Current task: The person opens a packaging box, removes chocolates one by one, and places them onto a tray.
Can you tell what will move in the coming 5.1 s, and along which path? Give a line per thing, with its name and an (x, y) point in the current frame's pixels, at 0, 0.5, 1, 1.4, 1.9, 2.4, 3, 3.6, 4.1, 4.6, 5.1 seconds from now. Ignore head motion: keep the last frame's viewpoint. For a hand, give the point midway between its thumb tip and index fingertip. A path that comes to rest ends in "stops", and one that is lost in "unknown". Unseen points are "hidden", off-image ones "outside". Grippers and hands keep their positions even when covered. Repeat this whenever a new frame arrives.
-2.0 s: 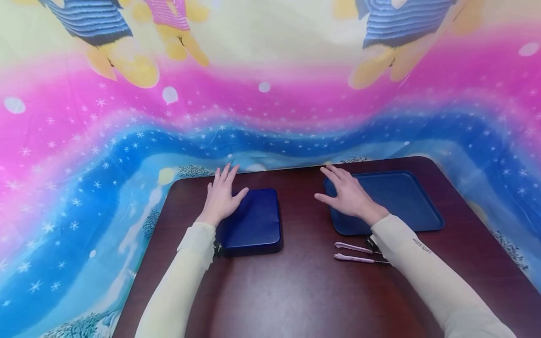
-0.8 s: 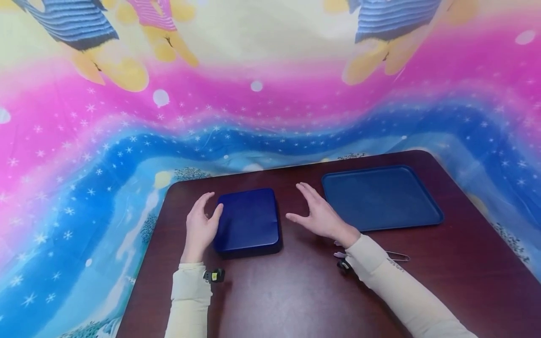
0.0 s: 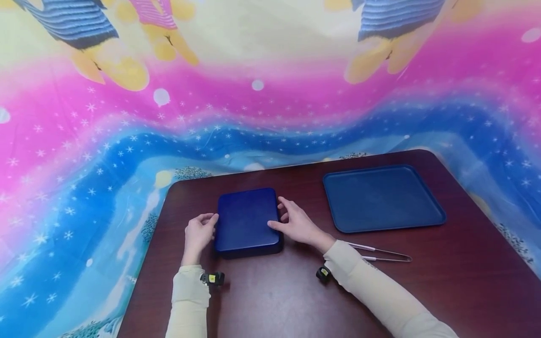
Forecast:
square chocolate tin base with compartments: (249, 252) (250, 251) (250, 251) (250, 251) (250, 251) (251, 251) (250, 252) (251, 253) (250, 253) (252, 255) (256, 262)
left hand: (218, 215) (220, 218) (221, 220) (221, 220) (221, 220) (221, 220) (220, 230) (222, 232) (222, 231) (223, 233) (226, 240)
right hand: (276, 209) (277, 210) (277, 212) (277, 213) (278, 213) (278, 213) (279, 222) (281, 225) (280, 225) (282, 227) (287, 233)

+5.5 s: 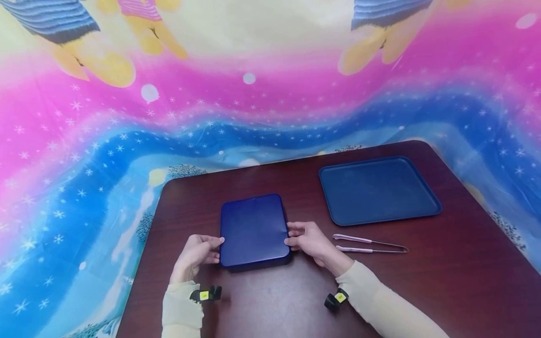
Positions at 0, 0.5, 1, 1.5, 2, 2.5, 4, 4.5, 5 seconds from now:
dark blue square tin lid: (254, 229) (259, 235) (263, 238) (263, 239) (263, 238) (263, 237) (260, 237) (259, 231) (258, 222)
square chocolate tin base with compartments: (258, 265) (264, 272) (266, 275) (267, 276) (268, 275) (268, 274) (266, 275) (264, 241) (264, 241)
left hand: (225, 243) (230, 249) (233, 252) (232, 231) (233, 225) (233, 226) (229, 225) (223, 217) (222, 208)
right hand: (288, 235) (294, 240) (297, 243) (294, 225) (293, 218) (293, 220) (291, 218) (292, 211) (295, 209)

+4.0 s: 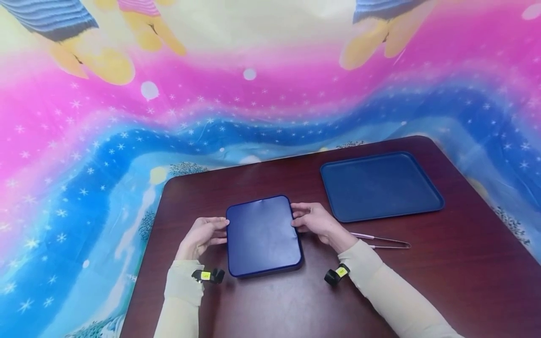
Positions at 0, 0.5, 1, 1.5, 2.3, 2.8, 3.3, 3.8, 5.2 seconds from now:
dark blue square tin lid: (262, 235) (261, 229) (260, 219) (261, 209) (255, 196) (253, 188) (252, 173) (251, 163) (258, 173)
square chocolate tin base with compartments: (268, 272) (266, 244) stops
left hand: (231, 223) (225, 214) (223, 206) (224, 205) (220, 197) (216, 189) (215, 180) (217, 169) (231, 176)
right hand: (293, 215) (294, 208) (297, 206) (299, 200) (299, 186) (299, 182) (296, 173) (293, 161) (290, 168)

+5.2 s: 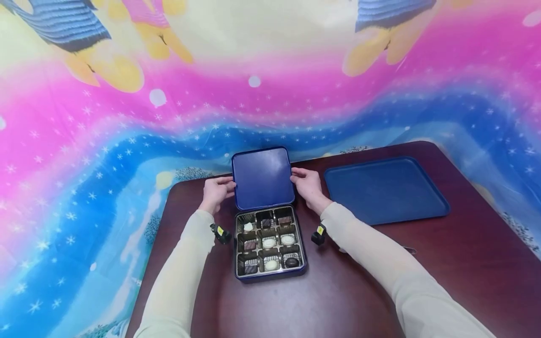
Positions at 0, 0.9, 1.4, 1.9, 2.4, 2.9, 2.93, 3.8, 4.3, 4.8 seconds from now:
dark blue square tin lid: (262, 177) (269, 189) stops
pink-tipped metal tongs: (408, 249) (408, 249) (408, 249) (408, 249) (408, 249) (408, 249) (408, 249) (408, 249) (408, 249) (359, 234)
left hand: (236, 180) (242, 195) (245, 200) (246, 200) (243, 195) (233, 194) (232, 195) (228, 232) (238, 246) (238, 247)
right hand: (293, 172) (297, 184) (299, 188) (299, 189) (298, 189) (301, 182) (301, 182) (353, 214) (369, 237) (371, 241)

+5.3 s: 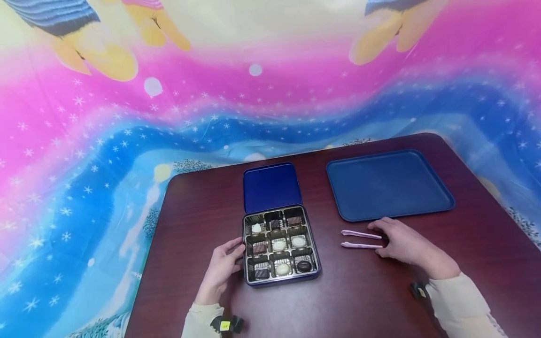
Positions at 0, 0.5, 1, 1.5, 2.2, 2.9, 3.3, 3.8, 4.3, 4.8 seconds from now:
square chocolate tin base with compartments: (281, 244) (288, 244) (295, 244) stops
pink-tipped metal tongs: (373, 240) (372, 240) (370, 239) (357, 229) (298, 208) (283, 218) (277, 221) (270, 226) hidden hidden
left hand: (246, 243) (254, 242) (260, 242) stops
right hand: (375, 241) (375, 243) (375, 242) (364, 233) (312, 207) (291, 218) (288, 221) (279, 225) (273, 227) (270, 224)

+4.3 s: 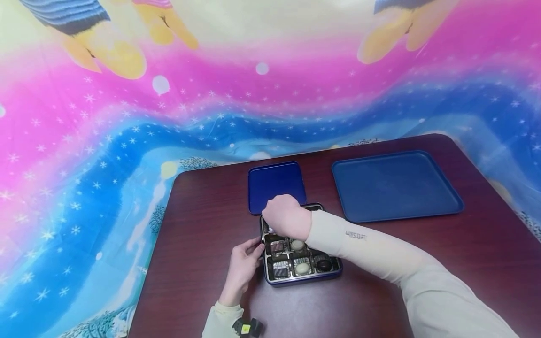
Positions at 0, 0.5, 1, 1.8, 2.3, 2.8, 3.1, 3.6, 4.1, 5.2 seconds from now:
pink-tipped metal tongs: hidden hidden hidden (274, 220) (287, 198) (316, 175) (338, 159) (355, 157) (356, 166) (353, 161)
white heart-shaped chocolate: hidden hidden hidden (271, 225) (280, 205) (302, 182) (323, 165) (342, 163) (345, 172) (345, 172)
right hand: (277, 226) (275, 223) (274, 225) (277, 222) (290, 201) (318, 180) (344, 162) (366, 157) (357, 167) (361, 164)

